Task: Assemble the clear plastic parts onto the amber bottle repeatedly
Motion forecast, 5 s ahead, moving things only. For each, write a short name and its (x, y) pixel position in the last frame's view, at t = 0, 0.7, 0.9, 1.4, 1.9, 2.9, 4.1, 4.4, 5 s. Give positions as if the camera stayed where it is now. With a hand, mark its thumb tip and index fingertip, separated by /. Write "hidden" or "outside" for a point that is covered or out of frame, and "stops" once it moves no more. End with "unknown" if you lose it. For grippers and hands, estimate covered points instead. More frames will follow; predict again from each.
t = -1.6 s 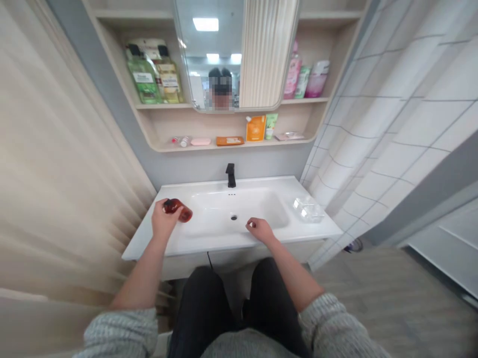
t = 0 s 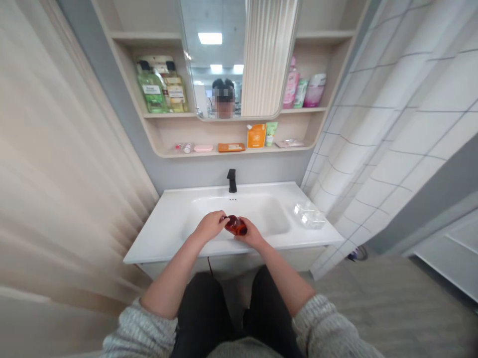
amber bottle: (238, 227) (237, 227) (238, 227) (251, 220) (322, 235) (319, 218) (317, 220) (319, 218) (261, 219)
small black bottle cap: (226, 219) (227, 220) (228, 220) (248, 210) (331, 226) (325, 210) (325, 209) (325, 209) (262, 211)
left hand: (226, 222)/(229, 221) (229, 221)/(228, 222) (229, 221)/(229, 221) (219, 231)/(217, 233) stops
right hand: (235, 238)/(237, 219) (236, 238)/(237, 219) (235, 238)/(237, 220) (244, 229)/(252, 216) (308, 237)/(323, 234) (308, 223)/(325, 221) (255, 228)/(257, 230) (308, 223)/(326, 222) (255, 228)/(262, 214)

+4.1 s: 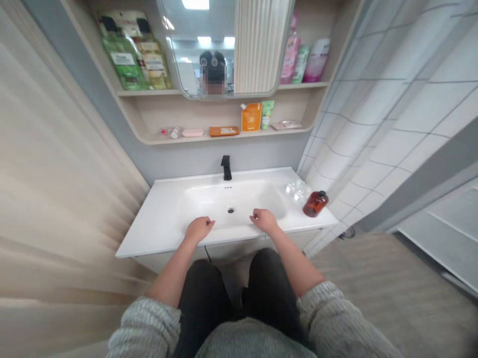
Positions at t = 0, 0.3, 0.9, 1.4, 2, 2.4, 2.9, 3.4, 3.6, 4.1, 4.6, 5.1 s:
amber bottle: (314, 205) (316, 203) (257, 206) (232, 212) stops
small black bottle cap: (323, 194) (323, 194) (258, 199) (229, 208) (229, 208) (223, 211) stops
left hand: (213, 221)/(211, 226) (214, 222)/(211, 226) (213, 223)/(211, 225) (212, 222)/(211, 225) (212, 218)/(213, 216) (224, 215)/(225, 210) (222, 215)/(223, 210) (222, 215)/(222, 210) (222, 214)/(222, 212) (223, 215)/(222, 214) (222, 214)/(221, 215) (221, 212)/(220, 217)
right hand: (252, 216)/(254, 217) (305, 208)/(323, 207) (252, 215)/(258, 201) (232, 224)/(233, 207) (232, 224)/(231, 207) (235, 223)/(229, 206) stops

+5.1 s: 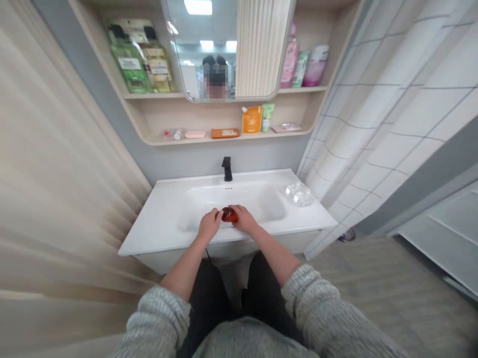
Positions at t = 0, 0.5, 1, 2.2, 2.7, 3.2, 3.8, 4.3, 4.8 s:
amber bottle: (230, 215) (231, 215) (231, 215) (232, 211) (233, 211) (217, 215) (190, 219) (251, 217) (320, 208)
small black bottle cap: (220, 212) (220, 212) (220, 214) (167, 210) (162, 209) stops
left hand: (222, 212)/(220, 216) (221, 214)/(221, 213) (222, 214)/(221, 213) (170, 210)/(166, 209) (165, 209)/(159, 204) (219, 226)/(210, 210) (196, 223)/(185, 215) (249, 228)/(242, 210) (226, 223)/(222, 215)
right hand: (236, 222)/(228, 207) (236, 222)/(228, 207) (235, 222)/(228, 207) (234, 222)/(231, 204) (234, 221)/(232, 204) (218, 228)/(218, 207) (240, 226)/(237, 216) (248, 231)/(252, 210) (308, 213)/(322, 206)

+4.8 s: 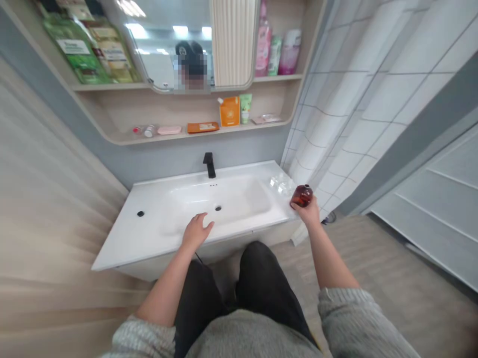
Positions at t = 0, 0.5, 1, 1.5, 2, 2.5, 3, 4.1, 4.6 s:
clear plastic bottle: (285, 189) (285, 189) (283, 189) (275, 178) (213, 221) (214, 223) (217, 226) (214, 218) (213, 218)
white pump head with tube: hidden hidden (285, 179) (278, 163) (213, 210) (213, 217) (214, 221) (208, 215) (206, 216)
left hand: (211, 222)/(208, 214) (212, 223)/(209, 218) (211, 223)/(210, 222) (211, 223)/(209, 220) (219, 229)/(213, 208) (212, 232)/(209, 211) (216, 224)/(218, 214) (214, 217)/(211, 204) (210, 218)/(208, 207)
right hand: (291, 203)/(304, 194) (289, 177)/(293, 171) (283, 184)/(286, 181) (277, 166)/(281, 160) (214, 213)/(216, 212) (211, 233)/(214, 216) (213, 238)/(215, 218) (209, 229)/(212, 213) (208, 230)/(210, 214)

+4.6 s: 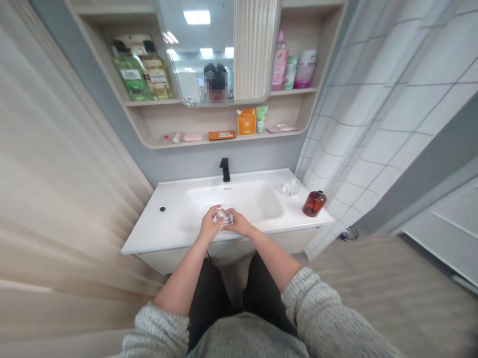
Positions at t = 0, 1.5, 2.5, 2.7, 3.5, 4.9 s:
amber bottle: (314, 204) (314, 204) (314, 204) (314, 204) (314, 204) (294, 197)
clear plastic bottle: (226, 218) (226, 221) (225, 219) (224, 220) hidden (211, 206)
white pump head with tube: (220, 214) (218, 213) (168, 213) (157, 220) stops
left hand: (224, 218)/(222, 207) (224, 214)/(221, 210) (173, 213)/(168, 211) (162, 219)/(156, 219) (212, 228)/(209, 210) (217, 211)/(208, 203)

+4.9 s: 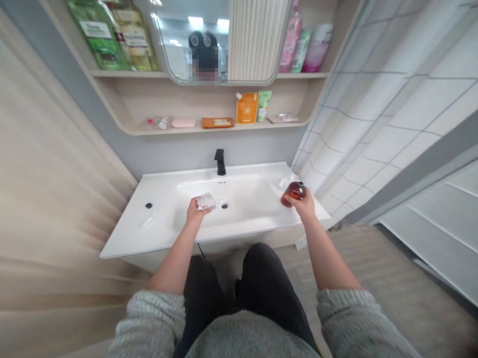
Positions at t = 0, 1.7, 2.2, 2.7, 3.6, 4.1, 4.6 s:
amber bottle: (294, 194) (225, 203) stops
right hand: (284, 196)/(295, 187) (227, 211)/(223, 198) unknown

